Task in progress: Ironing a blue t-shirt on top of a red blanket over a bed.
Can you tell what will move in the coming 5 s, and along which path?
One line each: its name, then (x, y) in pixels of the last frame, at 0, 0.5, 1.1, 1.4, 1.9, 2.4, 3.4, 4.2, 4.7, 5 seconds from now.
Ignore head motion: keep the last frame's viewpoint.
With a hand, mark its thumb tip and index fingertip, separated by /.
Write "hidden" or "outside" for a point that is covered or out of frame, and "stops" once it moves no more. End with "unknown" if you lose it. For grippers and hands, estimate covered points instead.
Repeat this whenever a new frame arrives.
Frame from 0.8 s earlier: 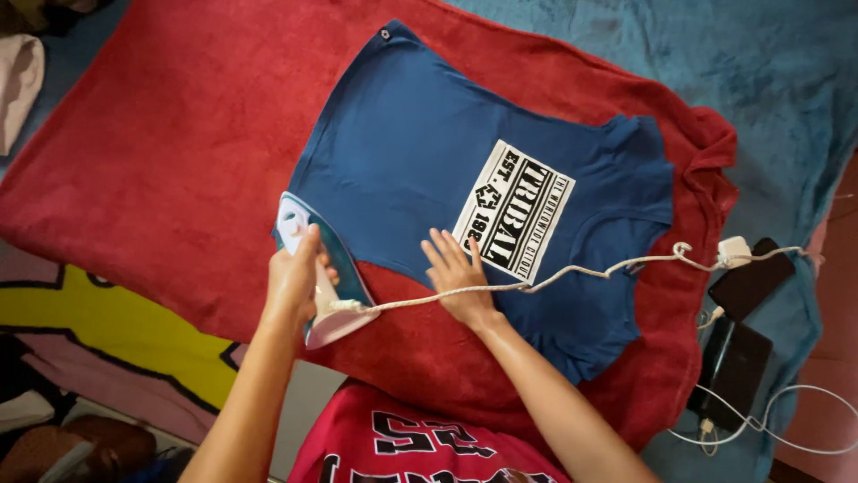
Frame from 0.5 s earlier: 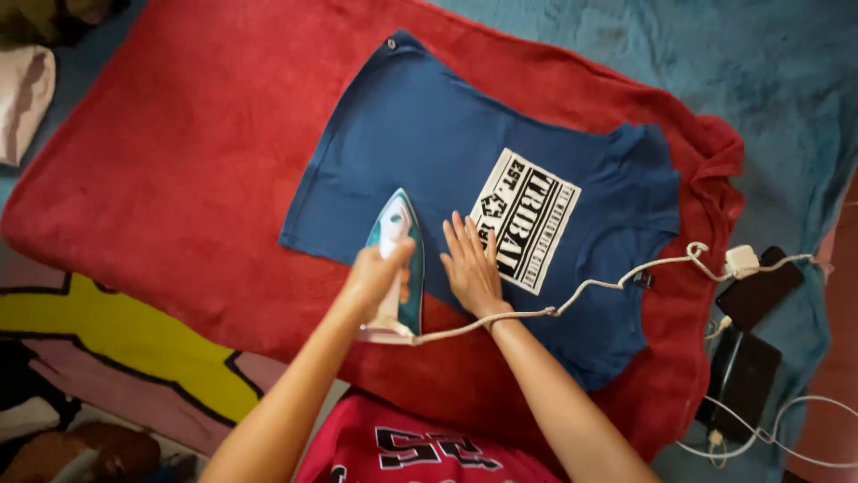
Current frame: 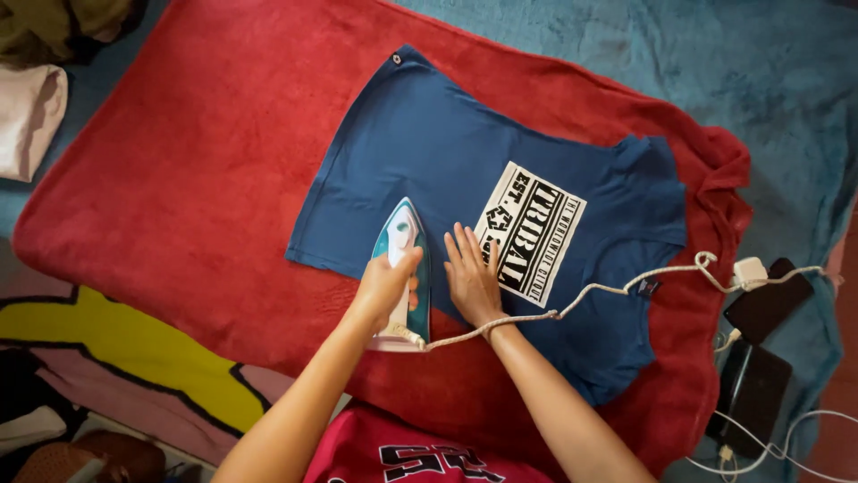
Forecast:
white and teal corded iron: (401, 275) (361, 243) (342, 212) (340, 234) (350, 225) (393, 200) (366, 164) (393, 246) (402, 253) (412, 239)
left hand: (419, 249)/(419, 264) (371, 211)/(371, 228) (344, 170)/(349, 192) (344, 195)/(350, 212) (352, 199)/(357, 220) (408, 167)/(408, 191) (363, 116)/(368, 140) (408, 229)/(401, 248) (424, 235)/(416, 253) (432, 218)/(426, 238)
right hand: (446, 265)/(449, 234) (404, 251)/(407, 210) (403, 251)/(408, 210) (402, 250)/(408, 209) (416, 248)/(421, 209) (443, 236)/(457, 201) (447, 238)/(460, 203) (463, 266)/(474, 233) (461, 271)/(474, 239) (461, 274)/(476, 242)

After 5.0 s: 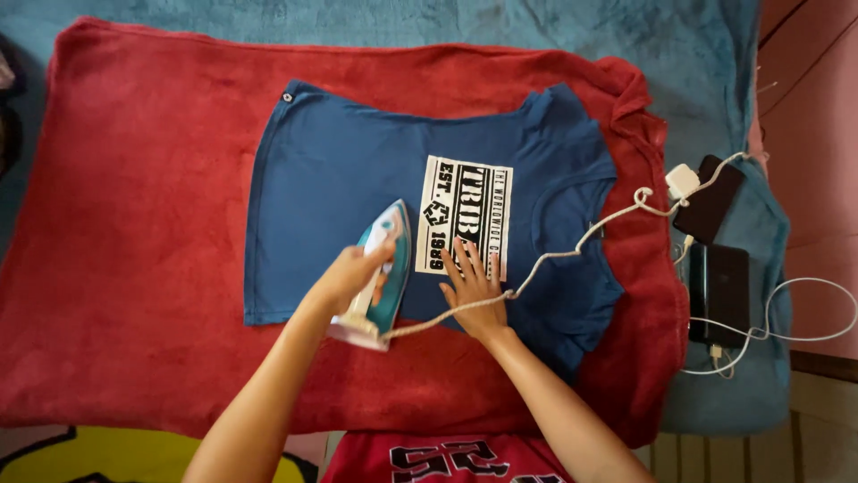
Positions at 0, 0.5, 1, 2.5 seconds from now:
white and teal corded iron: (378, 275) (378, 300) (492, 66) (488, 29)
blue t-shirt with white print: (426, 220) (426, 220) (426, 220) (442, 233)
left hand: (391, 247)/(393, 267) (395, 280)/(394, 302) (505, 138)/(505, 119) (313, 252)/(300, 257)
right hand: (442, 285)/(444, 250) (479, 305)/(473, 268) (641, 82)/(632, 66) (599, 320)/(641, 317)

